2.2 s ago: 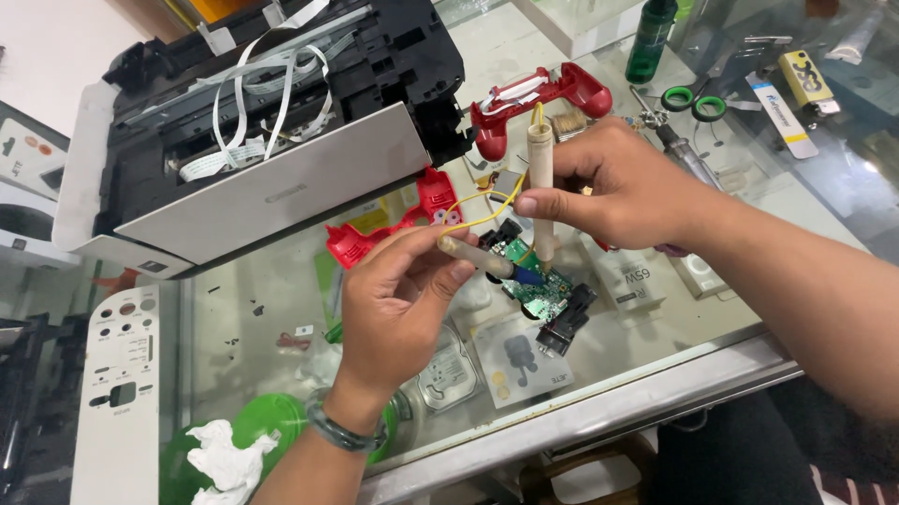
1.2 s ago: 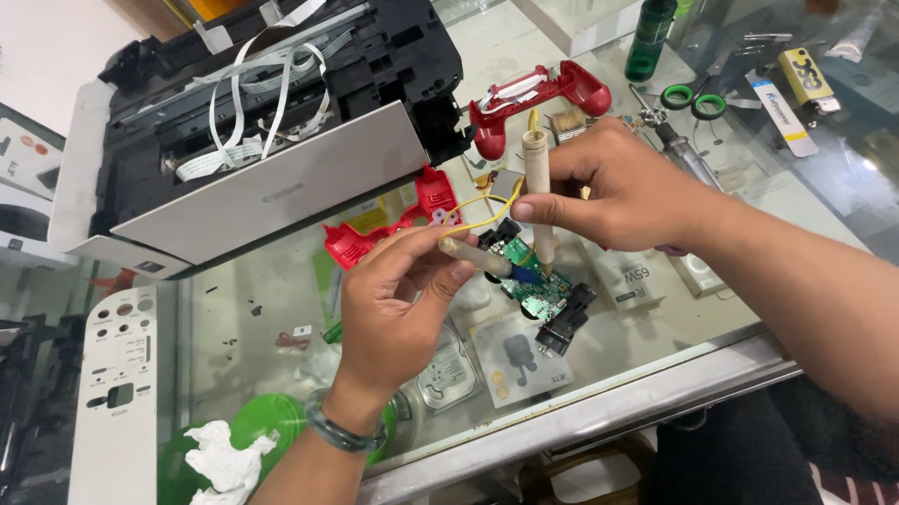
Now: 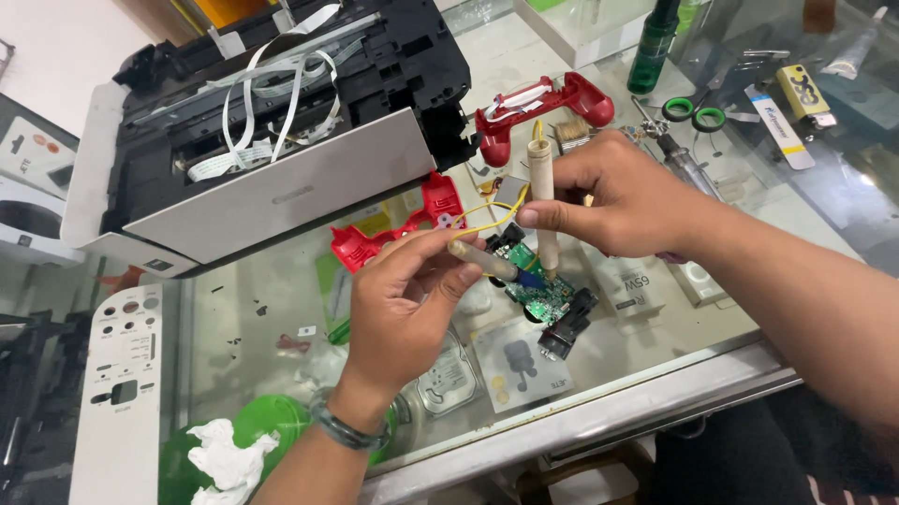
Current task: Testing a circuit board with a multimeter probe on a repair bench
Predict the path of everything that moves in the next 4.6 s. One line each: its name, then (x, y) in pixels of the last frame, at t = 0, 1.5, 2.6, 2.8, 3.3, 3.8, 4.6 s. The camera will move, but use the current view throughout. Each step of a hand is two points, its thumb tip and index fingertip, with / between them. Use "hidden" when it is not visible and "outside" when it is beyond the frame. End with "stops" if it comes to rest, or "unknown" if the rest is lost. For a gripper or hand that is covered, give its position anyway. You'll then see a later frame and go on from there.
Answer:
thick cream test probe: (544, 206) (545, 218) (542, 225) (549, 216) stops
right hand: (511, 207)/(568, 231) (512, 226)/(569, 241) (507, 233)/(570, 246) (512, 220)/(572, 240) (521, 224)/(550, 233) stops

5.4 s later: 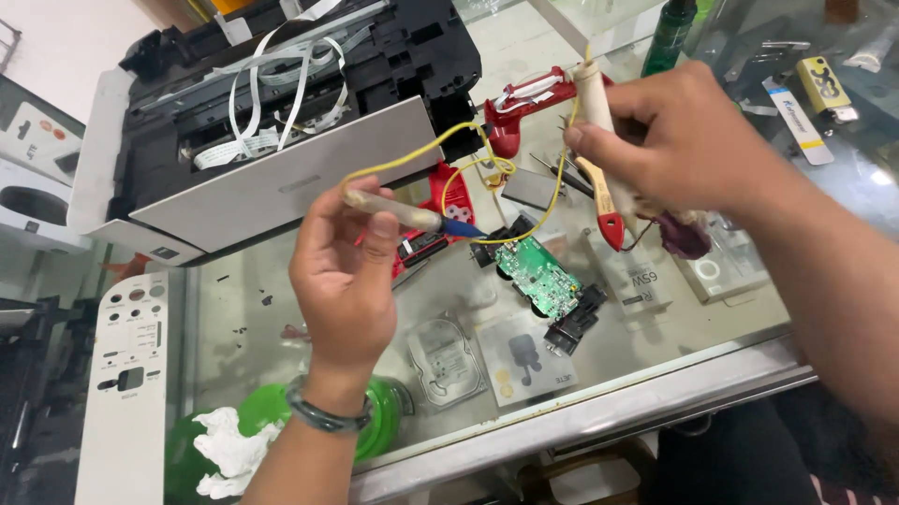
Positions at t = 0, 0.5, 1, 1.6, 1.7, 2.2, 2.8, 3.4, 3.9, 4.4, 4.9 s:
clear test probe with blue tip: (414, 217) (443, 229) (461, 231) (467, 235) (469, 237) (472, 238) (475, 240) (474, 240) (475, 242) (400, 222) (431, 241)
thick cream test probe: (607, 147) (563, 153) (554, 162) (554, 165) (552, 166) (552, 168) (551, 172) (552, 178) (551, 180) (615, 131) (590, 112)
left hand: (385, 218)/(374, 188) (417, 226)/(410, 198) (444, 235)/(437, 210) (453, 236)/(447, 209) (455, 236)/(450, 210) (458, 239)/(452, 215) (462, 244)/(455, 220) (459, 241)/(450, 215) (460, 242)/(452, 217) (355, 214)/(345, 189) (398, 226)/(396, 202)
right hand: (568, 143)/(614, 167) (547, 154)/(574, 183) (539, 167)/(555, 186) (538, 170)/(548, 181) (538, 170)/(548, 180) (537, 175)/(547, 186) (536, 180)/(550, 189) (534, 189)/(546, 203) (536, 189)/(549, 202) (585, 91)/(617, 144) (584, 81)/(587, 128)

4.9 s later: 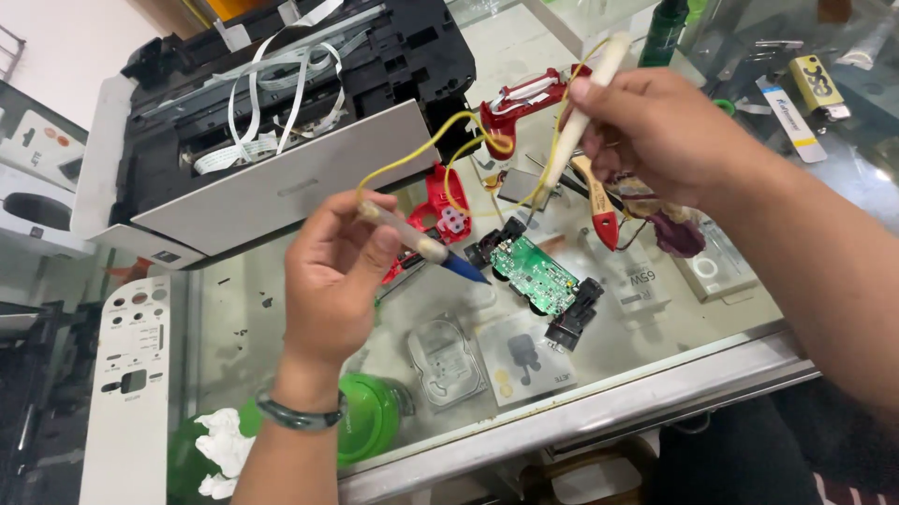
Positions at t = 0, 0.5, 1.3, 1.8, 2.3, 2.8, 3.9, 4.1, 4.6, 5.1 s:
clear test probe with blue tip: (424, 244) (442, 239) (442, 236) (445, 237) (443, 235) (444, 236) (447, 238) (446, 236) (441, 234) (451, 241)
thick cream test probe: (580, 115) (538, 169) (533, 176) (533, 177) (533, 178) (534, 178) (536, 179) (535, 178) (562, 149) (542, 174)
left hand: (391, 230)/(389, 207) (423, 230)/(418, 212) (424, 227)/(419, 210) (425, 229)/(421, 209) (427, 227)/(423, 209) (426, 228)/(422, 210) (430, 230)/(424, 210) (426, 230)/(426, 208) (419, 227)/(415, 203) (432, 234)/(428, 212)
right hand: (573, 85)/(578, 131) (521, 159)/(543, 199) (518, 169)/(532, 207) (519, 171)/(529, 204) (520, 173)/(531, 205) (521, 174)/(529, 204) (521, 176)/(528, 203) (522, 178)/(524, 203) (546, 150)/(552, 174) (529, 174)/(547, 200)

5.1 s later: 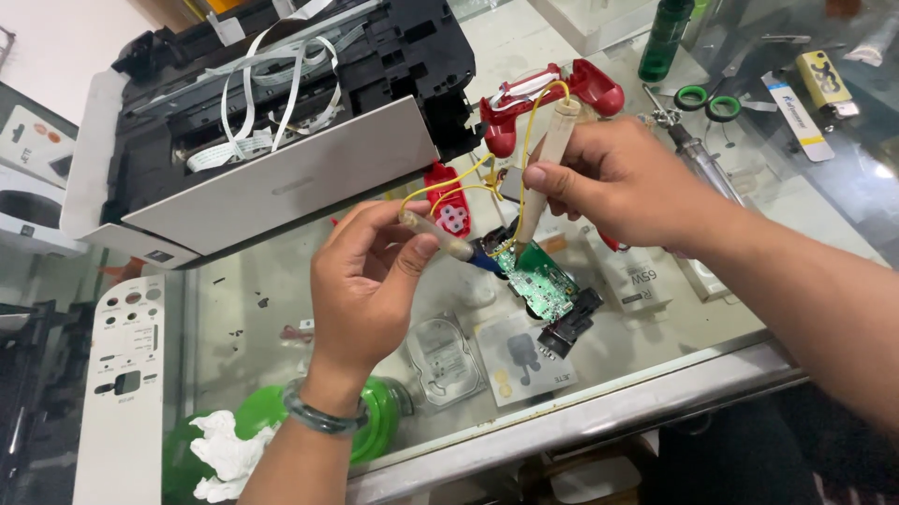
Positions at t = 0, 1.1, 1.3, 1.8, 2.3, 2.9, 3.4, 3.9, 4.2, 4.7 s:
right hand: (531, 173)/(549, 200) (527, 178)/(537, 204) (527, 179)/(537, 205) (517, 203)/(523, 202) (518, 196)/(531, 203) (517, 197)/(534, 206) (516, 199)/(530, 205) (519, 195)/(534, 205) (518, 200)/(535, 209) (517, 203)/(528, 209)

